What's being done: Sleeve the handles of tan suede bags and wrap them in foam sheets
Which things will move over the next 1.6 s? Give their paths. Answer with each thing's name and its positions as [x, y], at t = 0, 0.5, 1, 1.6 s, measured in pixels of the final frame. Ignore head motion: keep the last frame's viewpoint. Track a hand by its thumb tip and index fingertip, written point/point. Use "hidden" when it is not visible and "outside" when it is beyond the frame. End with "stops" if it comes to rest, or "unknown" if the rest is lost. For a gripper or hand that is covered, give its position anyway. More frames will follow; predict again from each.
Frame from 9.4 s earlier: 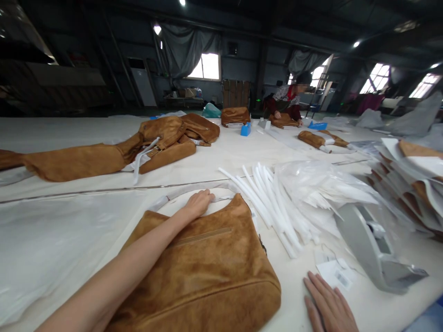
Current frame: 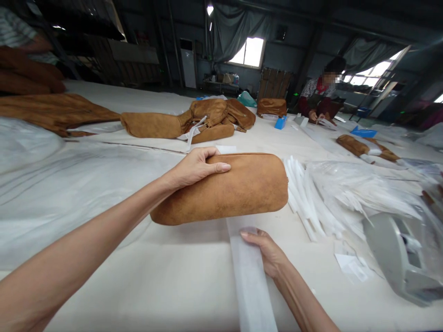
tan suede bag with front zipper: [223, 189] [227, 190] [231, 220] [231, 217]
long white foam sheet: [246, 258] [229, 262] [224, 289] [224, 289]
left hand: [232, 166]/[217, 167] [234, 171]/[218, 170] [204, 248]/[211, 208] [210, 239]/[218, 220]
right hand: [242, 236]/[242, 233] [230, 245]/[228, 244] [299, 261]/[297, 239] [264, 232]/[259, 223]

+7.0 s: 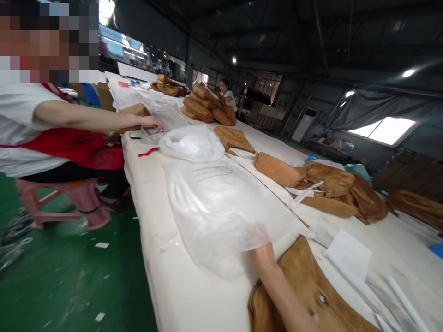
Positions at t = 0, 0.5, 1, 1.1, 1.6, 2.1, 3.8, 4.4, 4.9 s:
tan suede bag with front zipper: [308, 300] outside outside outside outside outside [318, 327] [323, 325] [323, 325]
short white foam sheet: hidden [329, 312] outside outside outside outside outside stops
right hand: [251, 236]/[244, 236] outside unknown

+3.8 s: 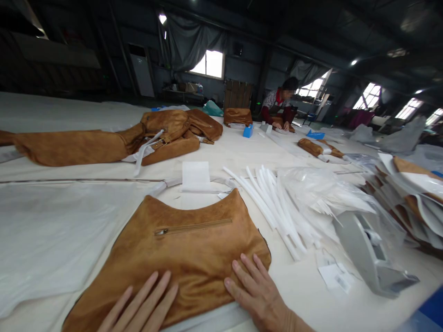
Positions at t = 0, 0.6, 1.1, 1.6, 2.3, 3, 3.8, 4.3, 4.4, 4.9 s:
tan suede bag with front zipper: [183, 258] [189, 251] [189, 251] [200, 247] [204, 254] [199, 258] [193, 259] stops
white foam rod: hidden hidden [259, 203] outside outside stops
right hand: [243, 295]/[227, 283] [255, 209]/[253, 208] [257, 195]/[261, 190] [315, 322]/[306, 309] [256, 306]/[246, 305] [224, 310]/[204, 297] [207, 197]/[204, 199] [203, 186]/[210, 187] [201, 184]/[209, 186] [197, 189]/[200, 186]

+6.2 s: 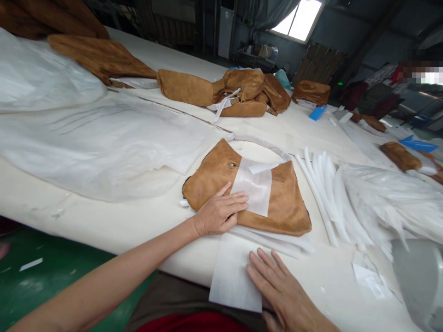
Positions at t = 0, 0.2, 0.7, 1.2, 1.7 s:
long white foam sheet: [248, 212] [247, 215] [249, 208] [249, 199] [250, 193]
left hand: [235, 213]/[250, 210] [239, 216]/[249, 210] [239, 214]/[247, 213] [243, 204]/[241, 209] [241, 199]/[244, 193]
right hand: [273, 298]/[248, 266] [266, 296]/[241, 266] [257, 251]/[240, 242] [254, 198]/[258, 209] [254, 197]/[255, 206]

